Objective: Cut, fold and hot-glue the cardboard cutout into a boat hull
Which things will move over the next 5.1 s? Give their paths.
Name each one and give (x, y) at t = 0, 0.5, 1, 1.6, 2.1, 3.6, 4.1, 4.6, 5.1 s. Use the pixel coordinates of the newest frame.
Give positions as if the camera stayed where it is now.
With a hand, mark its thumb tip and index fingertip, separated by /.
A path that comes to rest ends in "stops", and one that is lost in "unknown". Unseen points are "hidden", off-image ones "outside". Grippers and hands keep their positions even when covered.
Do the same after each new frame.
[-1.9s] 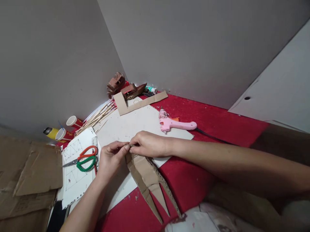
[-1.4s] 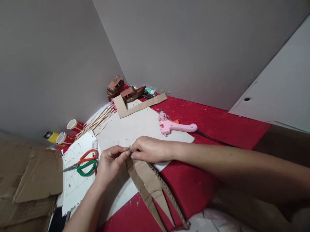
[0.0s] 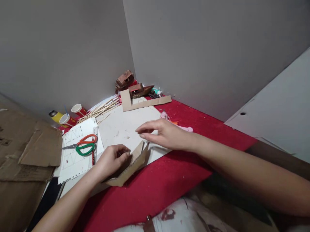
brown cardboard boat hull: (130, 168) (141, 181) (142, 167) (131, 168) (134, 168) (133, 174) (123, 170) stops
pink hot glue gun: (173, 124) (173, 124) (173, 124) (173, 124) (173, 124) (173, 124) (168, 121) (141, 135) (141, 139)
left hand: (129, 154)/(132, 155) (136, 159)/(133, 165) (135, 152)/(135, 156) (124, 139)/(132, 136) (123, 138)/(132, 134) (129, 148)/(135, 143) (124, 150)/(123, 149) (120, 148)/(121, 146) (120, 144)/(124, 146)
right hand: (141, 135)/(135, 134) (165, 136)/(165, 128) (153, 147)/(151, 141) (128, 144)/(129, 149) (130, 144)/(132, 149) (158, 129)/(158, 123) (170, 124)/(168, 120) (137, 145)/(128, 140) (140, 148)/(127, 139)

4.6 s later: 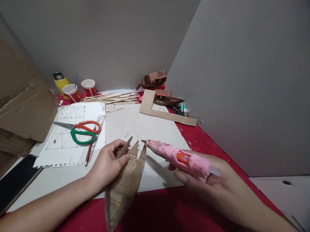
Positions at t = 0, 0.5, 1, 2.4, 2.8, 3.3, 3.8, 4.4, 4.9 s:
brown cardboard boat hull: (125, 184) (122, 185) (122, 186) (123, 189) (125, 185) (126, 188) (127, 188) (125, 191) (125, 192)
pink hot glue gun: (178, 158) (167, 159) (163, 157) (159, 169) (169, 164) (165, 170) (168, 172) (163, 179) (157, 188)
left hand: (131, 155)/(132, 153) (129, 149)/(133, 153) (131, 149)/(130, 155) (128, 150)/(131, 154) (124, 150)/(127, 151) (126, 153)/(129, 154) (125, 153)/(129, 156) stops
right hand: (165, 168)/(151, 153) (160, 169)/(147, 149) (154, 166)/(142, 150) (156, 178)/(147, 176) (161, 170)/(147, 156) (159, 180)/(159, 183) (166, 183)/(165, 184) (163, 186)/(163, 188) (159, 195)/(164, 196)

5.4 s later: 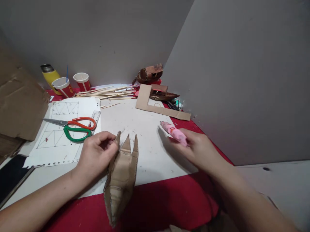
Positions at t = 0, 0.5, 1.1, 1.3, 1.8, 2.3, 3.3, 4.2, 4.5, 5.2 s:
brown cardboard boat hull: (122, 179) (129, 186) (132, 190) (132, 191) (134, 192) (134, 193) (139, 195) (139, 195) (137, 190) (128, 192)
pink hot glue gun: (160, 154) (165, 136) stops
left hand: (116, 143)/(118, 146) (120, 148)/(122, 150) (128, 155)/(132, 155) (129, 155)/(133, 155) (129, 156)/(132, 157) (130, 157)/(132, 151) (132, 158)/(131, 158) (130, 153)/(130, 150) (131, 144)/(137, 143) (140, 167)/(139, 159)

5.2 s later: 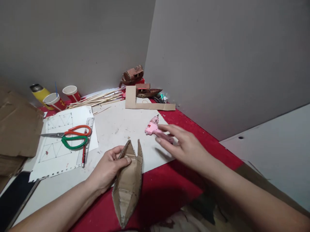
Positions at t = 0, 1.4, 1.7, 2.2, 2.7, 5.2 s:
brown cardboard boat hull: (128, 182) (126, 174) stops
pink hot glue gun: (156, 130) (154, 151) (153, 150) (152, 151) (153, 155) (169, 139)
left hand: (135, 159)/(134, 153) (128, 153)/(126, 150) (129, 153)/(126, 150) (129, 154)/(126, 151) (128, 154)/(126, 151) (127, 153)/(123, 151)
right hand: (157, 140)/(154, 129) (144, 163)/(137, 159) (142, 161)/(138, 162) (143, 162)/(138, 163) (144, 166)/(139, 166) (160, 149)/(161, 152)

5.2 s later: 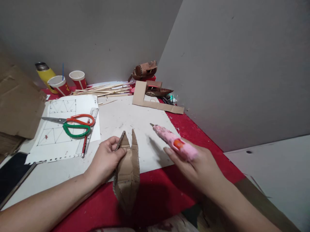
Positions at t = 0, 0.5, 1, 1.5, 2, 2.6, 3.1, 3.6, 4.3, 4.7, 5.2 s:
brown cardboard boat hull: (127, 171) (127, 172) (127, 173) (133, 170) (134, 170) (134, 172) (135, 173) (135, 174) stops
pink hot glue gun: (174, 141) (167, 132) (174, 137) stops
left hand: (130, 148)/(126, 146) (131, 149)/(127, 148) (132, 147)/(129, 146) (128, 136)/(122, 132) (130, 143)/(122, 130) (131, 146)/(125, 130) (131, 147)/(125, 132) (132, 147)/(126, 133) (130, 145)/(125, 142) (125, 147)/(118, 138) (134, 154)/(133, 154)
right hand: (166, 149)/(166, 153) (167, 137)/(166, 131) (137, 146)/(135, 150) (138, 142)/(138, 148) (136, 143)/(135, 146) (134, 145)/(133, 150) (133, 147)/(132, 151) (133, 148)/(130, 150) (133, 147)/(130, 148) (135, 146)/(132, 149) (136, 147)/(133, 150)

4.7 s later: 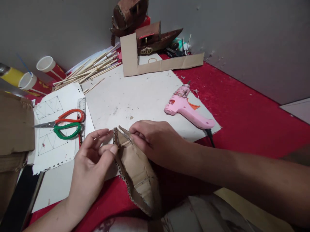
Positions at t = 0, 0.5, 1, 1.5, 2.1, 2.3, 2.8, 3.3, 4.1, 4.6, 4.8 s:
brown cardboard boat hull: (138, 171) (138, 174) (139, 176) stops
left hand: (117, 143)/(109, 132) (131, 149)/(132, 147) (131, 148)/(132, 146) (116, 141)/(108, 132) (122, 141)/(113, 133) (122, 141)/(113, 133) (123, 140)/(116, 134) (126, 142)/(117, 126) (123, 142)/(110, 120) (123, 137)/(113, 118) (123, 136)/(121, 125)
right hand: (134, 136)/(132, 139) (135, 136)/(133, 140) (134, 140)/(131, 143) (134, 139)/(133, 142) (133, 141)/(132, 145) (133, 142)/(131, 146) (130, 142)/(129, 147) (131, 143)/(130, 147) (130, 144)/(127, 146) (128, 138)/(124, 139) (130, 136)/(124, 136)

